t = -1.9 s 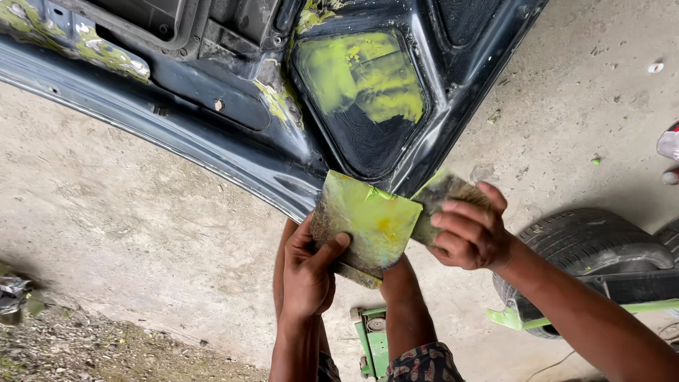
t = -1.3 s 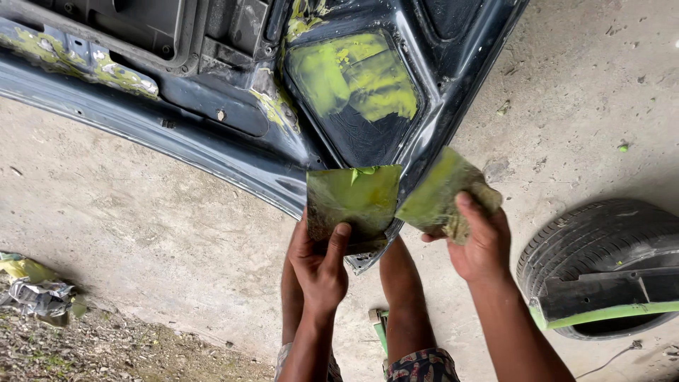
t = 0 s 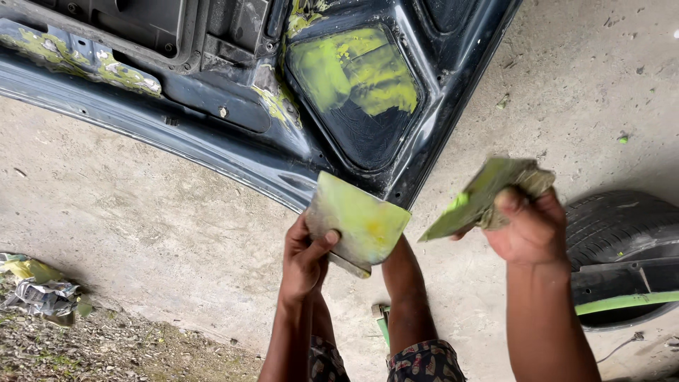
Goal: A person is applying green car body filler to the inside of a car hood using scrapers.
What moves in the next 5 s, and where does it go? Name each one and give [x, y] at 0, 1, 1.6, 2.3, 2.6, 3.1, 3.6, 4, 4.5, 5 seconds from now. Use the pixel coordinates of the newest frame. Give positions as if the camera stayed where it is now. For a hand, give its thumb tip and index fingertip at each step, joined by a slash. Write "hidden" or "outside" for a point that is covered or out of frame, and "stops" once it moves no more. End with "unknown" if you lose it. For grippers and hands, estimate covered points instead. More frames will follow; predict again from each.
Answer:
metal scraper with green filler and a yellow spot: [355, 223] [348, 225] [360, 210] [379, 204] [393, 212] [302, 281] [411, 267] [484, 192] [499, 151] [515, 131]
metal scraper with green edge and crusted grip: [486, 198] [478, 176] [439, 205] [472, 164] [464, 167] [505, 189] [534, 35] [391, 120] [363, 133] [368, 139]
left hand: [336, 241]/[332, 217] [329, 240]/[327, 225] [351, 224]/[350, 209] [363, 224]/[369, 203] [379, 230]/[379, 193] [301, 304]/[298, 293] [411, 287]/[412, 275] [491, 207]/[492, 198] [508, 164]/[506, 153] [525, 144]/[522, 133]
right hand: [503, 203]/[494, 204] [488, 175]/[476, 176] [480, 240]/[451, 234] [477, 214]/[449, 185] [480, 212]/[429, 197] [588, 184]/[511, 158] outside [418, 133]/[389, 123] [388, 142]/[367, 153] [392, 148]/[372, 160]

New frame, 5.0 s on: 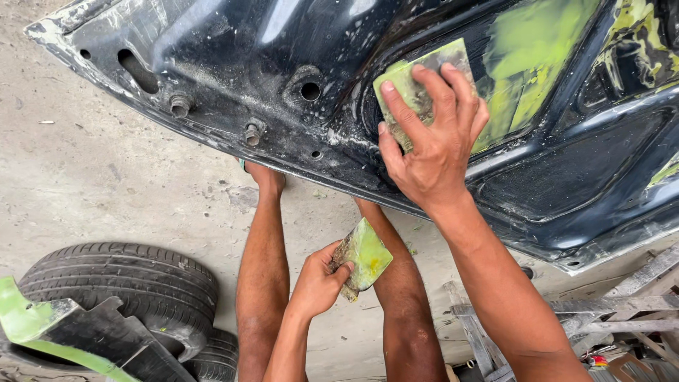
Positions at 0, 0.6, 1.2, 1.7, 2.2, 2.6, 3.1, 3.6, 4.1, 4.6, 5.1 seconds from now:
metal scraper with green filler and a yellow spot: [362, 257] [371, 256] [374, 279] [370, 279] [361, 258] [293, 187] [288, 178] [290, 186] [278, 182] [260, 181] [265, 187]
metal scraper with green edge and crusted grip: [426, 93] [429, 120] [440, 93] [419, 111] [451, 136] [434, 108] [433, 83] [420, 97] [446, 134] [430, 73] [421, 121]
left hand: [351, 269]/[360, 263] [360, 268]/[368, 260] [364, 292]/[372, 286] [361, 291]/[370, 283] [347, 277]/[345, 267] [289, 216]/[287, 190] [283, 208]/[266, 173] [282, 213]/[271, 176] [274, 208]/[261, 174] [267, 210]/[247, 182] [270, 213]/[248, 185]
right hand: [387, 128]/[384, 94] [403, 164]/[392, 139] [399, 128]/[398, 93] [382, 151]/[375, 123] [421, 180]/[411, 157] [397, 145]/[397, 102] [400, 127]/[396, 76] [400, 146]/[382, 103] [434, 179]/[410, 153] [397, 116]/[388, 64] [410, 171]/[386, 138]

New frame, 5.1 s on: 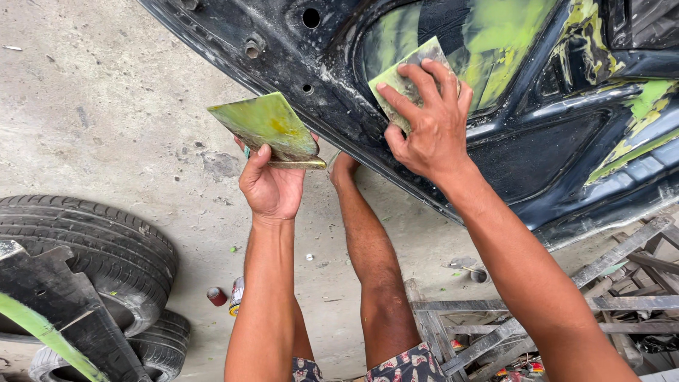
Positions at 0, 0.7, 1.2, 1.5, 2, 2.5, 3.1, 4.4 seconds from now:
metal scraper with green filler and a yellow spot: [267, 129] [268, 127] [269, 131] [268, 126] [271, 129] [273, 122] [233, 94] [234, 97]
metal scraper with green edge and crusted grip: [416, 85] [463, 37] [457, 50] [459, 89] [496, 29] [470, 86] [489, 42] [471, 53]
left hand: [269, 155]/[251, 126] [270, 155]/[266, 120] [274, 156]/[268, 123] [271, 155]/[268, 121] [273, 156]/[270, 124] [270, 152]/[278, 127] [221, 120]/[223, 86] [223, 119]/[232, 88]
right hand: [401, 131]/[384, 96] [431, 77]/[436, 27] [431, 97]/[428, 50] [435, 129]/[430, 93] [457, 58]/[471, 12] [434, 117]/[444, 77] [460, 42]/[484, 19] [428, 47]/[474, 26]

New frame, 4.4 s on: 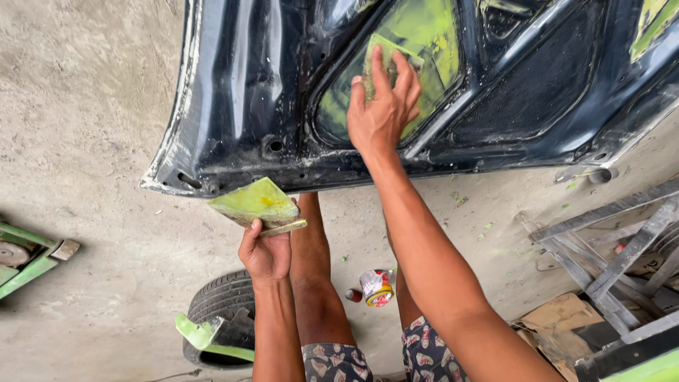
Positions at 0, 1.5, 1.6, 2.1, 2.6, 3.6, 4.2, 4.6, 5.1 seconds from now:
metal scraper with green filler and a yellow spot: [258, 207] [261, 204] [261, 204] [259, 201] [365, 237] [357, 234] [357, 229] [361, 217] [416, 249]
metal scraper with green edge and crusted grip: [392, 70] [366, 107] [361, 113] [347, 135] [437, 234] [416, 47] [446, 111] [457, 180] [461, 196]
left hand: [258, 227]/[255, 200] [260, 224]/[254, 201] [260, 224]/[255, 201] [257, 222]/[253, 200] [362, 256]/[358, 238] [344, 256]/[339, 241] [346, 247]/[340, 243] [352, 239]/[350, 230] [407, 256]/[400, 224]
right hand: [358, 88]/[380, 53] [340, 124]/[345, 95] [335, 130]/[339, 99] [323, 158]/[322, 130] [468, 270]/[434, 253] [399, 95]/[394, 46] [438, 154]/[427, 117] [451, 223]/[430, 200] [472, 237]/[435, 229]

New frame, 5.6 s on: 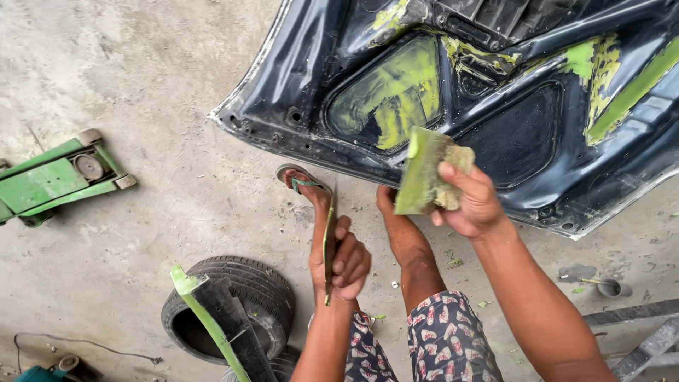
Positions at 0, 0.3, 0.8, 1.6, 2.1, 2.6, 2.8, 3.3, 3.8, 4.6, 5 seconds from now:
metal scraper with green filler and a yellow spot: [330, 249] [341, 295] outside hidden hidden hidden hidden outside outside outside outside
metal scraper with green edge and crusted grip: [433, 172] [362, 241] outside hidden hidden hidden outside hidden hidden hidden hidden
left hand: [328, 247]/[338, 239] [347, 287]/[354, 299] outside unknown
right hand: [443, 172]/[432, 161] [367, 240]/[360, 237] outside unknown

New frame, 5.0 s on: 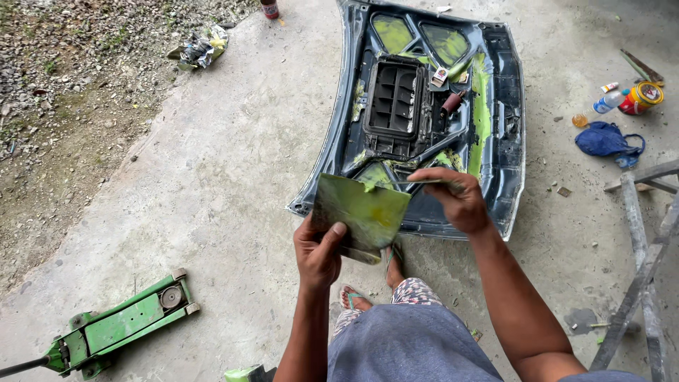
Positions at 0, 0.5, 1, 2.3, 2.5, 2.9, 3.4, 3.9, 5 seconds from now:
metal scraper with green filler and a yellow spot: [358, 216] [352, 209] [354, 215] [400, 262] [402, 258] [410, 260] stops
metal scraper with green edge and crusted grip: [433, 184] [471, 145] [401, 177] [415, 158] [389, 179] [362, 195] stops
left hand: [340, 230]/[336, 216] [339, 221]/[339, 204] [345, 226]/[346, 205] [406, 268]/[399, 269] [405, 261]/[400, 264] [413, 263]/[409, 266] stops
right hand: [426, 187]/[412, 183] [479, 167]/[478, 147] [411, 212]/[383, 197] [427, 148]/[411, 150] [398, 182]/[387, 182] [373, 196]/[367, 206] [370, 201]/[366, 209] [375, 198]/[370, 206] [374, 204]/[362, 206]

